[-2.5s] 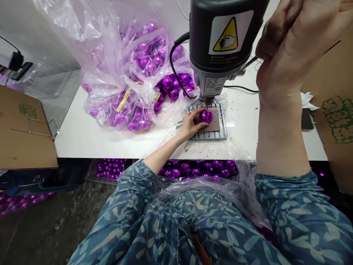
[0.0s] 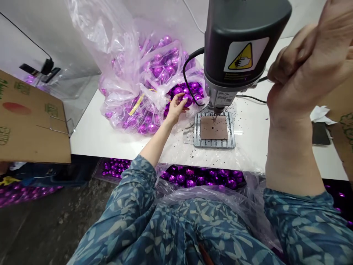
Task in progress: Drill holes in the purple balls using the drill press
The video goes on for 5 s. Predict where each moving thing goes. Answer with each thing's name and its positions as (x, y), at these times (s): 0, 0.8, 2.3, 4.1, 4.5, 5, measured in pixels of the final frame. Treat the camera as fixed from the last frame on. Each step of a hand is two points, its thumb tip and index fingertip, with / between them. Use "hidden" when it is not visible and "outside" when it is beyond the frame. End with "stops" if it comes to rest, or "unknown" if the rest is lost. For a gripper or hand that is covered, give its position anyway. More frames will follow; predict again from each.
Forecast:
drill press feed lever: (263, 79) (262, 82) (257, 92) (263, 80) (262, 81) (261, 83)
shiny purple ball: (186, 100) (203, 118) (215, 124) hidden hidden hidden
shiny purple ball: hidden hidden hidden (185, 104) (197, 117) (208, 121)
left hand: (189, 99)/(185, 96) (205, 117)/(203, 112) (216, 132)/(213, 119) (187, 105)/(185, 96) (195, 111)/(199, 114) (210, 127)/(207, 113)
right hand: outside/(293, 59) (346, 5)/(297, 49) (293, 91)/(282, 113) outside/(300, 49) (352, 12)/(298, 47) (341, 14)/(301, 50)

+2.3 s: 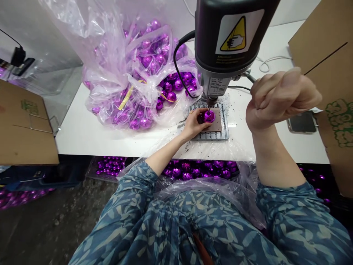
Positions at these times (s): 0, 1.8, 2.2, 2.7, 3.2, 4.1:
drill press feed lever: (250, 78) (257, 64) (256, 65) (255, 67) (255, 67) (252, 75)
shiny purple ball: hidden (179, 96) (191, 110) (202, 112) (208, 115) (209, 116)
left hand: (211, 124)/(208, 110) (180, 96)/(178, 87) (189, 102)/(192, 106) (204, 119)/(201, 105) (210, 122)/(206, 110) (211, 124)/(207, 111)

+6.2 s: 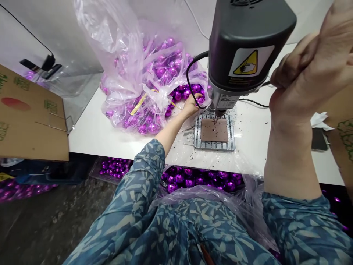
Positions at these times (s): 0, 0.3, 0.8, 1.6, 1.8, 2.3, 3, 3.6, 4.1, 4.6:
drill press feed lever: (266, 83) (266, 84) (266, 85) (266, 87) (267, 87) (262, 94) (257, 98) (265, 84) stops
shiny purple ball: (199, 98) (190, 108) (187, 111) (211, 126) (215, 126) (215, 126) (215, 126) hidden hidden hidden
shiny purple ball: hidden hidden hidden hidden hidden hidden hidden hidden (186, 92) (193, 118)
left hand: (199, 104)/(202, 95) (191, 111)/(191, 103) (185, 106)/(189, 106) (214, 129)/(210, 120) (217, 132)/(212, 120) (217, 132)/(213, 121) (218, 132)/(214, 121) (198, 165)/(196, 161) (191, 101)/(193, 93) (195, 114)/(194, 113)
right hand: outside/(298, 62) outside/(309, 63) outside/(301, 55) outside/(310, 59) (348, 14)/(300, 62) (325, 70)/(298, 103) (278, 113)/(258, 111) (345, 13)/(307, 62) outside/(311, 70) unknown

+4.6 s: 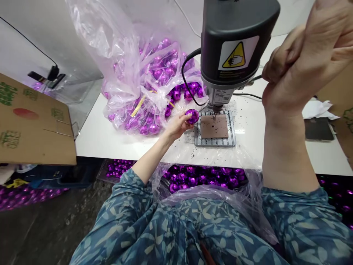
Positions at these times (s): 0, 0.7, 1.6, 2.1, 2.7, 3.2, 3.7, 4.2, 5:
drill press feed lever: (258, 77) (257, 80) (253, 87) (252, 91) (257, 76) (257, 75) (257, 77) (256, 80) (255, 83)
shiny purple ball: (192, 116) (209, 122) (214, 123) (214, 123) (198, 162) hidden hidden hidden hidden
shiny purple ball: hidden hidden hidden hidden hidden (184, 90) (192, 114) (211, 120) (214, 123)
left hand: (193, 112)/(192, 111) (214, 127)/(210, 117) (218, 130)/(215, 118) (218, 130)/(215, 117) (200, 174)/(202, 159) (189, 95)/(191, 90) (192, 110)/(191, 112) (213, 124)/(208, 117) (218, 129)/(212, 119)

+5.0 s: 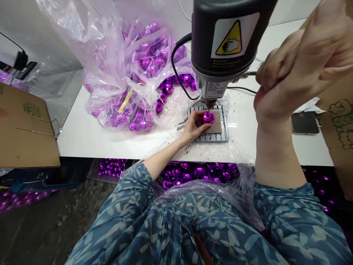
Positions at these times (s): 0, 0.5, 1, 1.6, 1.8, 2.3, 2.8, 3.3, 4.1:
drill press feed lever: (252, 74) (249, 81) (248, 83) (252, 68) (253, 68) (253, 69) (251, 71) (250, 74) (249, 78)
shiny purple ball: hidden hidden hidden hidden hidden (180, 104) (197, 116) (204, 114) (208, 118)
left hand: (212, 123)/(205, 113) (212, 124)/(206, 114) (211, 124)/(205, 114) (190, 151)/(189, 148) (177, 96)/(180, 91) (182, 101)/(180, 97) (200, 119)/(197, 107) (206, 120)/(202, 104) (210, 125)/(208, 111)
right hand: (333, 11)/(269, 70) (283, 86)/(274, 105) (275, 91)/(261, 108) outside/(287, 45) unknown

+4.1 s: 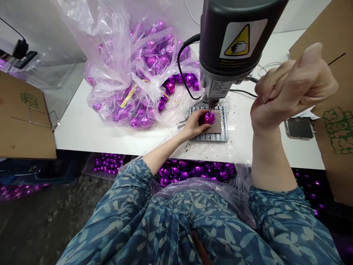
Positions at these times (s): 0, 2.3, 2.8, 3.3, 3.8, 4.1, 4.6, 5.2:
drill press feed lever: (253, 79) hidden (256, 72) (256, 74) (256, 74) (254, 76) (252, 82) (255, 73)
shiny purple ball: hidden (181, 110) (190, 111) (203, 115) (209, 118) stops
left hand: (211, 125)/(209, 112) (177, 100)/(185, 105) (187, 106)/(190, 109) (207, 121)/(197, 112) (212, 126)/(206, 114) stops

